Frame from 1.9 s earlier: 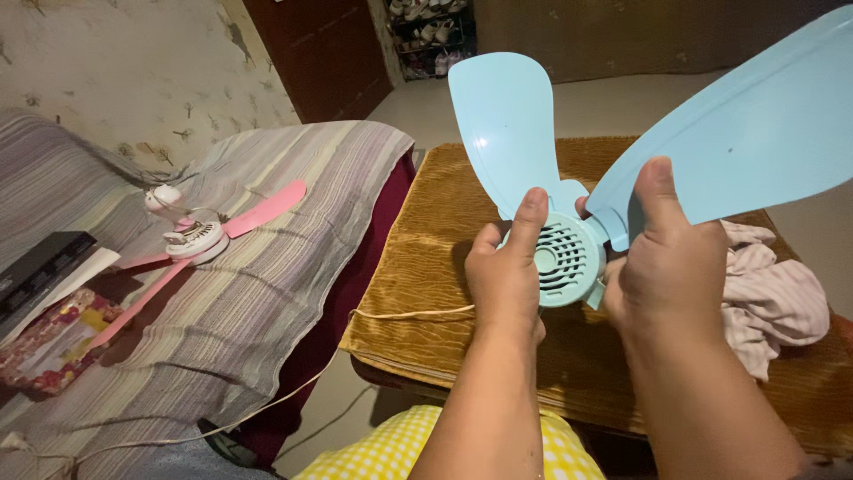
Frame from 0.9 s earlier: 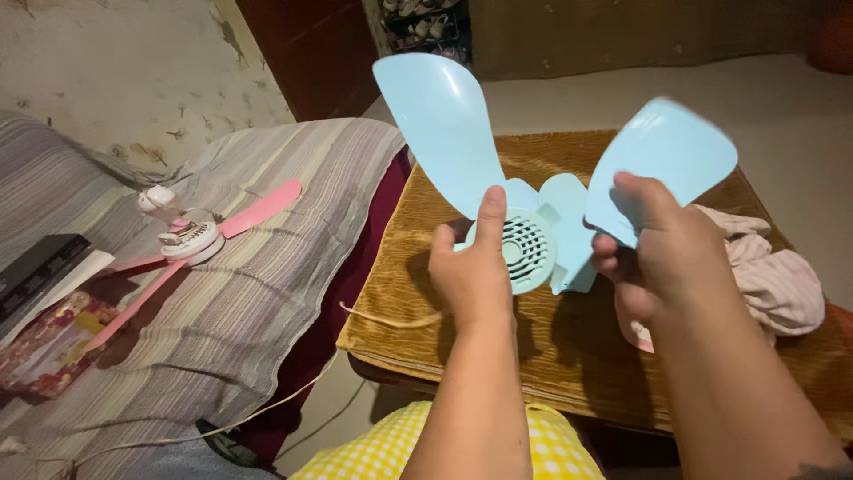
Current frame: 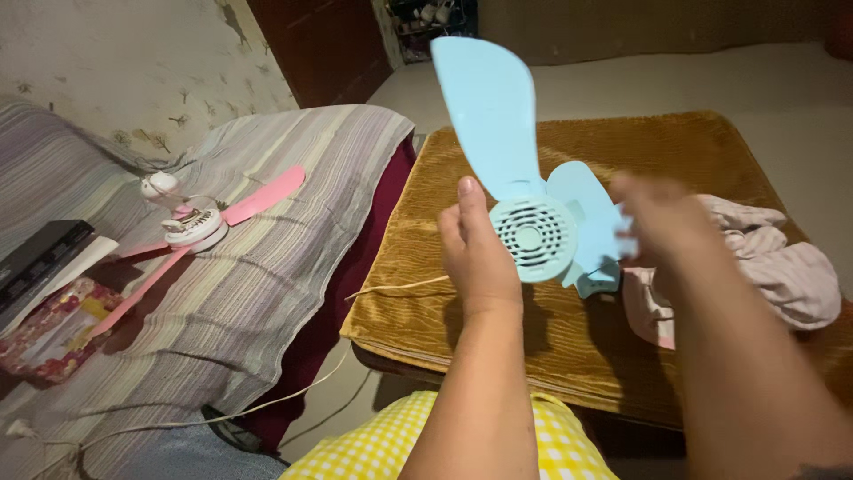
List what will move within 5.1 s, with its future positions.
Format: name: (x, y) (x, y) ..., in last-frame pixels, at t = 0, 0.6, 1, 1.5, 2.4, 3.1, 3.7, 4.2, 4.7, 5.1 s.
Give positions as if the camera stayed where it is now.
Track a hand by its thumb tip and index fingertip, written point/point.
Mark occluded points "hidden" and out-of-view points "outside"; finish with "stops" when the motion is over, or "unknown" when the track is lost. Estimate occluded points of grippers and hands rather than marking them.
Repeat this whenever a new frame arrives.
light blue mini ceiling fan: (532, 237) (555, 224) (546, 237) (547, 244) (553, 238) (570, 224) (580, 203) (575, 206) (553, 212) (546, 213)
left hand: (464, 185)/(487, 203) (485, 183)/(510, 193) (539, 178)/(534, 199) (528, 180)/(545, 197) (532, 176)/(541, 203) (588, 185)/(563, 182) (502, 176)/(543, 190) (452, 182)/(581, 182) (457, 178)/(577, 172) (471, 182)/(544, 179)
right hand: (609, 182)/(614, 211) (616, 153)/(606, 147) (606, 153)/(593, 150) (596, 152)/(575, 164) (609, 146)/(576, 158) (647, 131)/(611, 148) (746, 128)/(666, 134) (720, 123)/(651, 137) (675, 128)/(630, 147) (652, 129)/(622, 133)

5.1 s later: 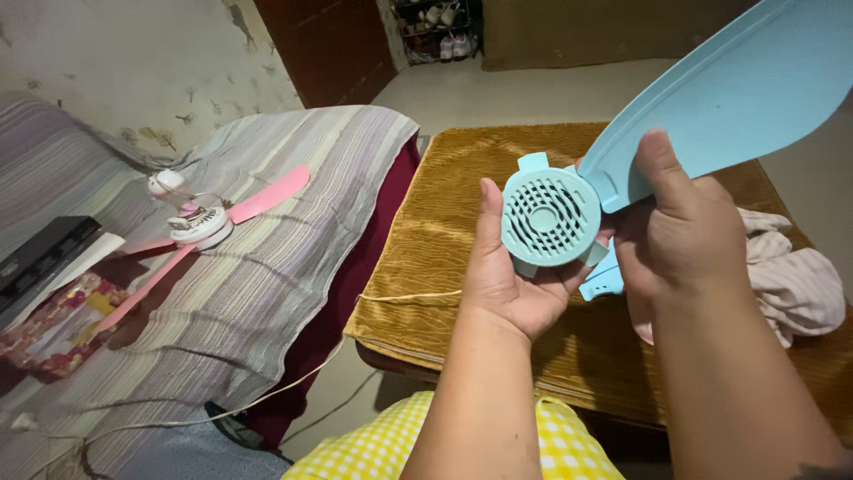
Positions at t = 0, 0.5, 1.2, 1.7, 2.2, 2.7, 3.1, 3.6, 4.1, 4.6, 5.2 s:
light blue mini ceiling fan: (550, 216) (564, 216) (559, 210) (566, 209) (561, 207) (554, 208) (553, 207) (563, 207) (554, 218) stops
left hand: (475, 184)/(549, 182) (552, 189)/(579, 194) (515, 176)/(564, 175) (526, 176)/(567, 168) (516, 178)/(557, 167) (512, 177)/(560, 176) (516, 175)/(561, 179) (539, 178)/(578, 177) (537, 188)/(567, 186) (513, 184)/(562, 181) (528, 181)/(571, 185)
right hand: (657, 134)/(627, 137) (644, 149)/(646, 134) (633, 149)/(615, 143) (655, 137)/(630, 134) (652, 129)/(629, 128) (650, 129)/(615, 135) (639, 129)/(616, 136) (696, 115)/(641, 128) (664, 121)/(622, 135) (657, 117)/(615, 129) (668, 106)/(632, 118)

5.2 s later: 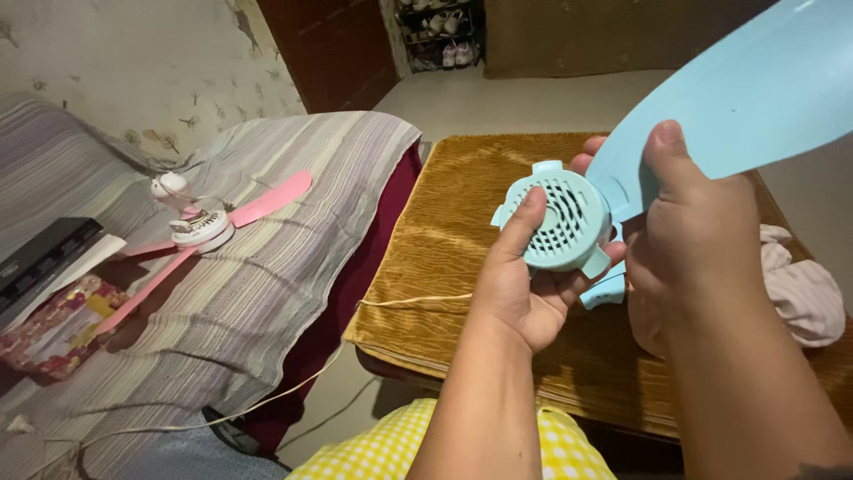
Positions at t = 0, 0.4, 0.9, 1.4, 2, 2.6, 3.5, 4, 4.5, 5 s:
light blue mini ceiling fan: (557, 220) (549, 218) (564, 217) (562, 217) (584, 194) (697, 188) (749, 200) (723, 186) (730, 177) (712, 176)
left hand: (532, 190)/(574, 194) (516, 192)/(558, 190) (552, 192)/(569, 193) (545, 193)/(564, 196) (617, 223)/(571, 161) (721, 282)/(726, 178) (786, 291)/outside (720, 271)/(768, 204) (702, 291)/(727, 203) (708, 288)/(701, 184)
right hand: (671, 118)/(634, 129) (680, 127)/(631, 129) (695, 147)/(648, 148) (682, 142)/(629, 145) (768, 123)/(661, 132) outside/(754, 72) (790, 128)/(701, 93) (819, 122)/(748, 89) outside/(837, 71) outside/(828, 75)

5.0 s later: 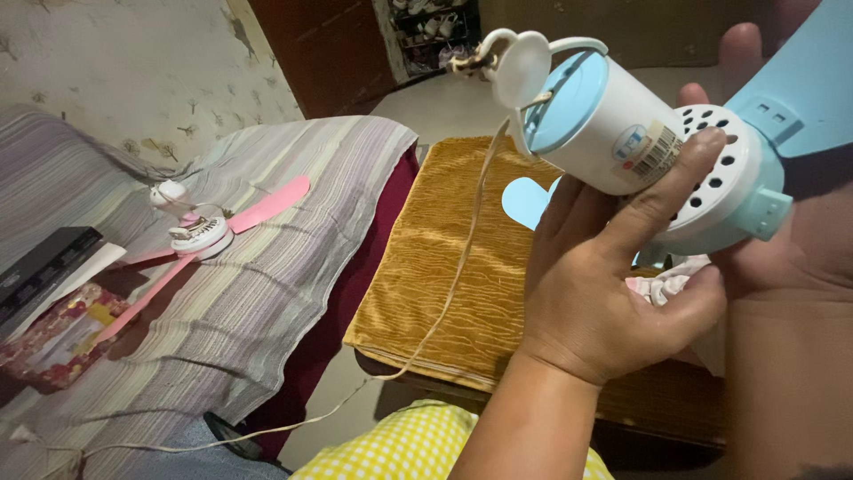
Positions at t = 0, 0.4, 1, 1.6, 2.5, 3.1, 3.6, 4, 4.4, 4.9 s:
light blue mini ceiling fan: (700, 173) (588, 209) (582, 207) (531, 243) (553, 245) (559, 242) (556, 243) (568, 240) (559, 238) (555, 233)
left hand: (698, 283)/(685, 181) (615, 214)/(570, 170) (560, 172)/(589, 183) (511, 214)/(533, 223) (530, 204)/(552, 214) (534, 205)/(551, 203) (529, 203)/(546, 200) (545, 198)/(560, 208) (528, 198)/(544, 193) (521, 194)/(550, 198)
right hand: outside/(811, 72) (700, 111)/(686, 123) (679, 119)/(647, 118) (606, 141)/(583, 145) (652, 116)/(596, 138) (664, 116)/(610, 140) (668, 118)/(626, 133) (675, 109)/(631, 130) (668, 106)/(612, 130) (644, 119)/(602, 138)

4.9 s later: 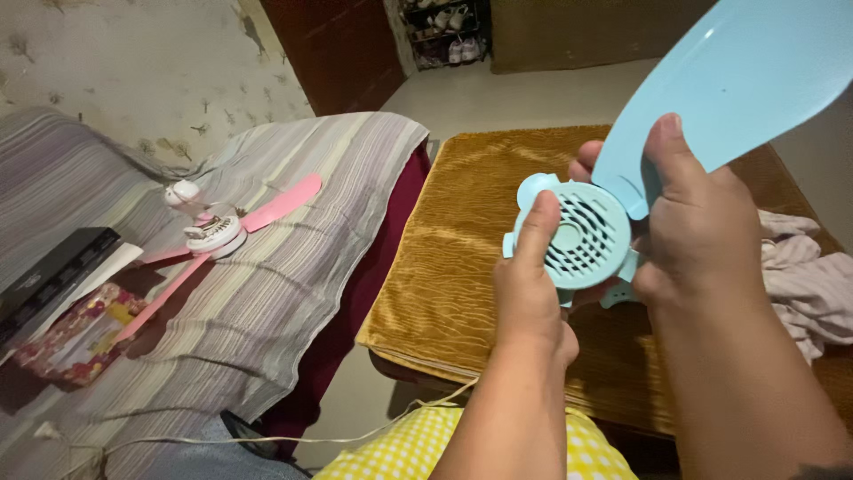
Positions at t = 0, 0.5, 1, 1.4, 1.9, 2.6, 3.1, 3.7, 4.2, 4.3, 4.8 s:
light blue mini ceiling fan: (574, 235) (592, 220) (569, 235) (582, 228) (575, 224) (566, 225) (583, 234) (555, 231) (546, 228) (542, 228) (564, 228)
left hand: (539, 194)/(569, 197) (514, 197)/(560, 201) (546, 195)/(587, 219) (572, 195)/(576, 193) (556, 193)/(560, 187) (547, 194)/(564, 205) (561, 197)/(581, 207) (542, 197)/(564, 207) (521, 199)/(557, 210) (510, 199)/(546, 205) (543, 196)/(568, 212)
right hand: (673, 113)/(625, 133) (710, 135)/(655, 142) (667, 122)/(619, 144) (699, 115)/(647, 133) (709, 115)/(657, 129) (694, 116)/(640, 124) (742, 124)/(679, 127) (632, 142)/(616, 135) (632, 138)/(617, 126) (636, 135)/(628, 119) (649, 136)/(639, 119)

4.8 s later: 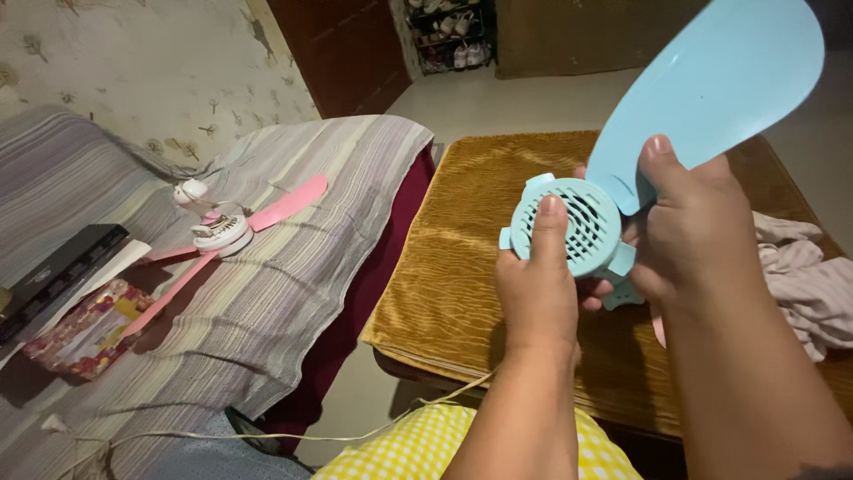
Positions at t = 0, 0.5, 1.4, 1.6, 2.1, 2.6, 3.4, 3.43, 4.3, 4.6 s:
light blue mini ceiling fan: (569, 228) (549, 226) (546, 226) (547, 227) (556, 227) (559, 227) (565, 230) (566, 230) (567, 230) (552, 230)
left hand: (549, 197)/(574, 213) (516, 200)/(554, 212) (514, 201)/(559, 216) (513, 199)/(553, 213) (534, 196)/(556, 212) (539, 197)/(553, 213) (545, 197)/(560, 212) (547, 196)/(561, 212) (551, 198)/(559, 211) (531, 196)/(551, 215)
right hand: (654, 139)/(644, 122) (633, 143)/(623, 159) (623, 145)/(620, 156) (622, 146)/(615, 147) (636, 142)/(628, 150) (640, 148)/(633, 168) (651, 146)/(640, 149) (653, 145)/(641, 148) (648, 143)/(645, 137) (630, 158)/(622, 170)

